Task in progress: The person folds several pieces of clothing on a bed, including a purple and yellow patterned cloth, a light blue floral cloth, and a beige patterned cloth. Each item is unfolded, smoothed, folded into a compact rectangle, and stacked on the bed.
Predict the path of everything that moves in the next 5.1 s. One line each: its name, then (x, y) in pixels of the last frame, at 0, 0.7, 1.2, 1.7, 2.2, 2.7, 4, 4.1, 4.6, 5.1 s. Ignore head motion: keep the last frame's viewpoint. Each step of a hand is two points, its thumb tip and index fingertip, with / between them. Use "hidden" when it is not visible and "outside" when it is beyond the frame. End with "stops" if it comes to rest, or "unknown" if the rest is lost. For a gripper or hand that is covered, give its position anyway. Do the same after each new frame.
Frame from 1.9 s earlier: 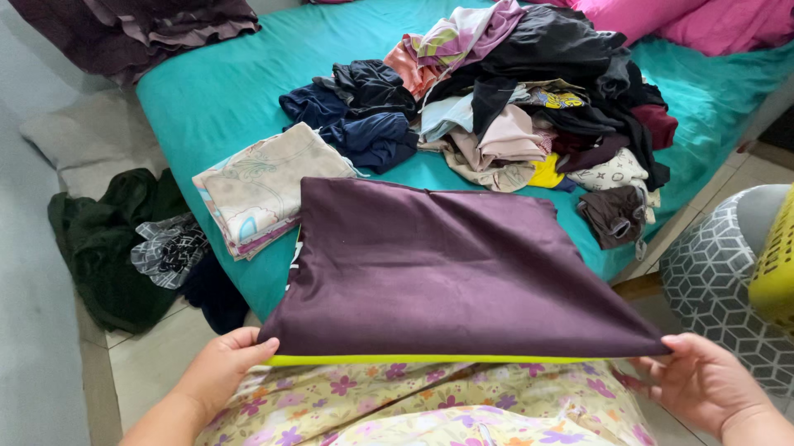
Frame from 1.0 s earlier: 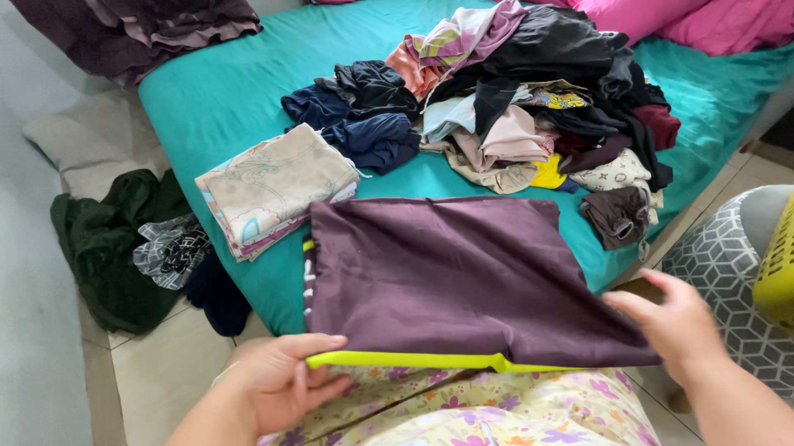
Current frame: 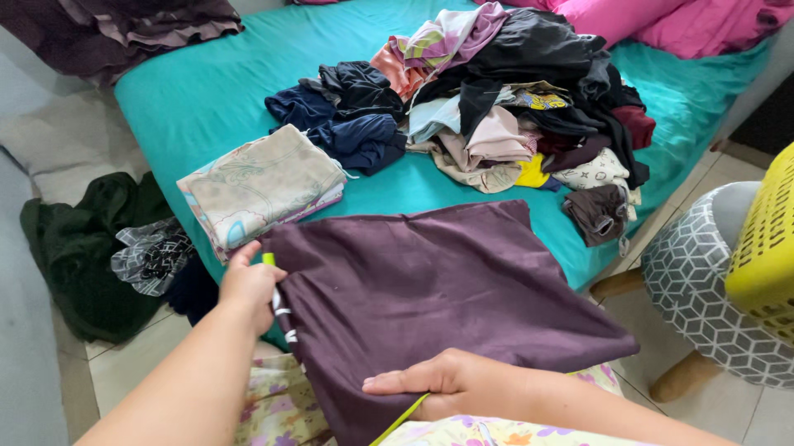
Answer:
purple and lime swirl-patterned cloth: (434, 304) (427, 299) (447, 215) (490, 0) (413, 294) (416, 297) (422, 291) (427, 262) (419, 299) (423, 296)
left hand: (282, 275)/(262, 245) (276, 255)/(289, 262) (279, 115)/(287, 112) outside (305, 435)/(307, 426) (293, 375)/(297, 363) (341, 244)/(349, 240) (329, 225)/(337, 219) (333, 317)/(315, 316) (326, 298)/(313, 296)
right hand: (422, 413)/(364, 390) (436, 370)/(414, 368) (581, 110)/(542, 114) (750, 42)/(700, 39) (585, 382)/(575, 382) (568, 435)/(533, 401) (519, 264)/(497, 263) (536, 238)/(518, 231) (512, 330)/(491, 321) (512, 295)/(508, 303)

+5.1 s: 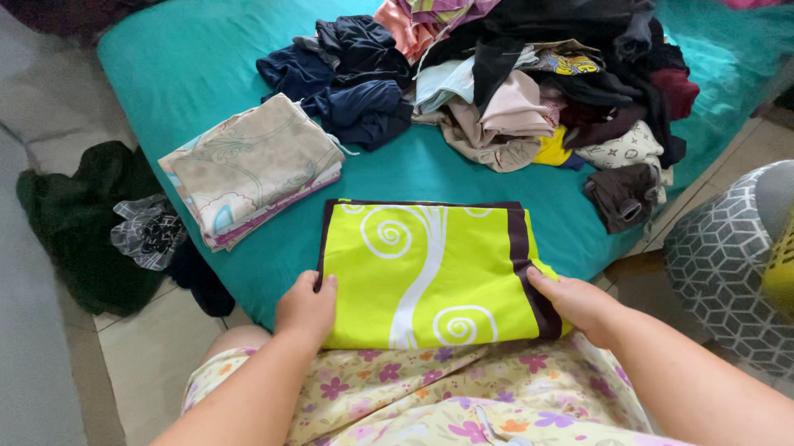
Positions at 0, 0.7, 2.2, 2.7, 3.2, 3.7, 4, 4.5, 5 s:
purple and lime swirl-patterned cloth: (434, 275) (431, 272) (402, 271) (422, 232) (439, 238) (427, 262) (431, 273) (430, 275) (309, 138)
left hand: (332, 277)/(319, 275) (327, 278)/(319, 282) (302, 280)/(298, 269) (341, 172)/(317, 157) (376, 224)/(362, 229) (403, 293)/(379, 252) (423, 290)/(395, 247) (385, 290)/(345, 264) (246, 176)/(244, 166)
right hand: (532, 275)/(526, 282) (530, 286)/(523, 293) (454, 353)/(409, 314) (481, 261)/(454, 273) (496, 249)/(472, 262) (476, 250)/(494, 217) (440, 281)/(442, 248) (493, 270)/(495, 268) (390, 123)/(377, 104)

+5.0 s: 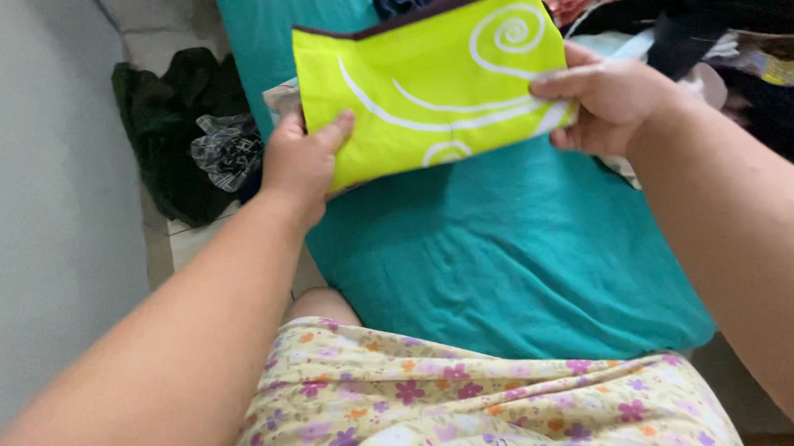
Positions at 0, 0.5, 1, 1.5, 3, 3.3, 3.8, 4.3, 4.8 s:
purple and lime swirl-patterned cloth: (432, 87) (347, 102) (369, 88) stops
light blue floral cloth: (620, 47) (620, 47) (620, 47) (620, 47) (619, 47) (642, 23) (729, 123) outside outside
left hand: (345, 121)/(341, 107) (301, 162)/(283, 141) (360, 321)/(350, 299) (326, 288)/(310, 279) (481, 230)/(469, 185) (480, 228)/(469, 183) (611, 179)/(561, 122) (622, 197)/(620, 178) (451, 99)/(440, 83)
right hand: (538, 85)/(523, 54) (444, 111)/(450, 96) (471, 214)/(470, 207) (529, 318)/(528, 318) (621, 83)/(632, 67) (647, 21)/(642, 29) outside/(774, 10) outside outside

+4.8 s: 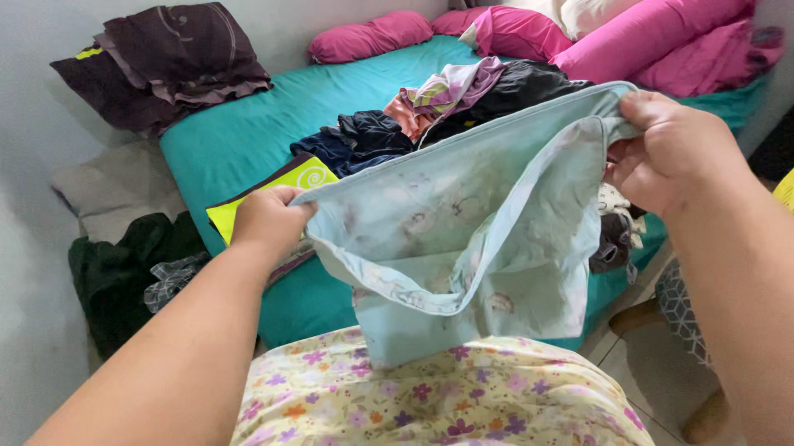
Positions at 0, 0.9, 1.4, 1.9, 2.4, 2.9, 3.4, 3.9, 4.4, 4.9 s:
light blue floral cloth: (471, 235) (407, 320) (416, 332) (397, 313) (407, 198) (419, 218) (423, 288) (428, 287) (439, 316) (438, 308)
left hand: (312, 203)/(309, 197) (228, 227)/(230, 217) (324, 249)/(361, 238) (229, 163)/(265, 130) (215, 81)/(214, 69) (178, 298)/(196, 286) (218, 379)/(218, 398) (225, 371)/(226, 369) (214, 424)/(221, 430) (411, 262)/(404, 237)
right hand: (626, 96)/(598, 95) (667, 172)/(680, 190) (420, 258)/(392, 210) (499, 303)/(500, 284) (606, 104)/(588, 98) (627, 252)/(600, 229) (622, 380)/(613, 360) (653, 357)/(656, 333) (693, 407)/(702, 394) (469, 246)/(470, 239)

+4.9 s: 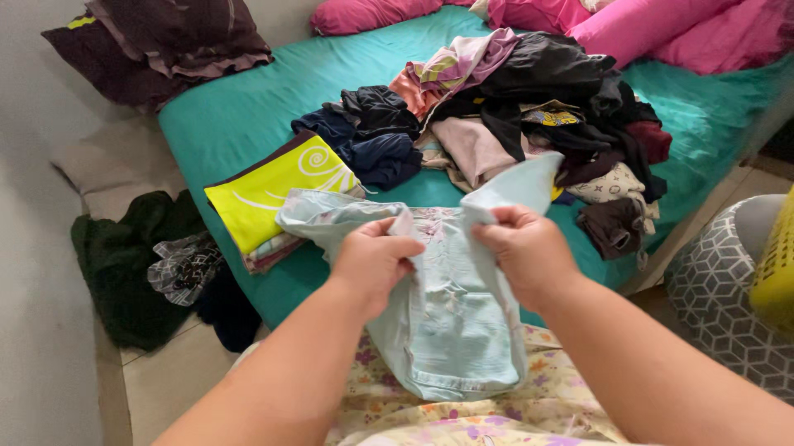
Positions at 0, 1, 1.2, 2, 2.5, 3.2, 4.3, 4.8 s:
light blue floral cloth: (447, 291) (449, 307) (456, 299) (438, 214) (433, 195) (434, 230) (440, 244) (455, 194)
left hand: (418, 245)/(411, 220) (437, 263)/(414, 187) (433, 263)/(415, 201) (426, 315)/(385, 270) (300, 168)/(313, 160) (328, 249)/(327, 220) (328, 190)/(349, 187) (302, 122)/(315, 105)
right hand: (479, 228)/(479, 221) (436, 226)/(434, 235) (453, 201)/(443, 207) (512, 111)/(500, 114) (590, 107)/(590, 98) (582, 133)/(572, 133) (578, 159)/(573, 161) (658, 95)/(654, 98)

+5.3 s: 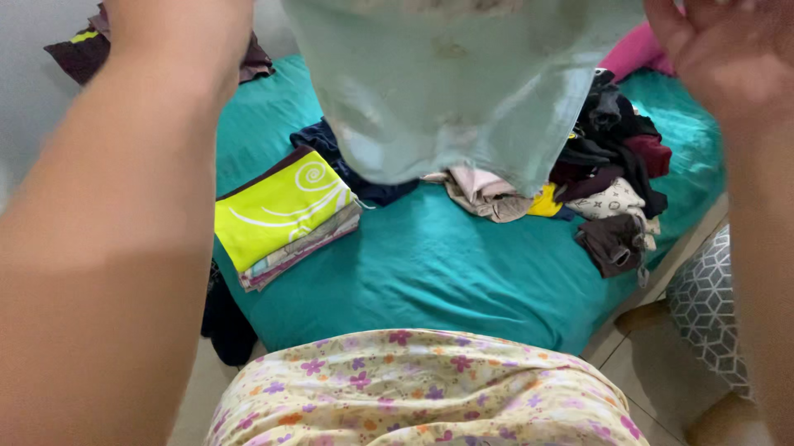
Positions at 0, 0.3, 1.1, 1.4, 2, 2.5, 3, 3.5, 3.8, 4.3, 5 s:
light blue floral cloth: (453, 87) (421, 258) (353, 300) (364, 297) (365, 306) (376, 302) (372, 290) (465, 258) (441, 174) (403, 282) (401, 288)
left hand: (251, 22)/outside (301, 318)/(313, 290) (249, 301)/(222, 279) (330, 435)/(332, 400) (312, 445)/(311, 439) (346, 443)/(333, 403) (315, 396)/(316, 383) (258, 215)/(259, 203) (268, 109)/(259, 103) (312, 358)/(315, 343) (285, 281)/(317, 283)
right hand: outside (567, 313)/(552, 296) (373, 406)/(342, 412) (470, 292)/(465, 299) (479, 258)/(481, 266) (485, 277)/(496, 278) (500, 243)/(498, 249) (640, 137)/(640, 140) (668, 68)/(666, 70) (514, 286)/(531, 287) (361, 375)/(331, 347)

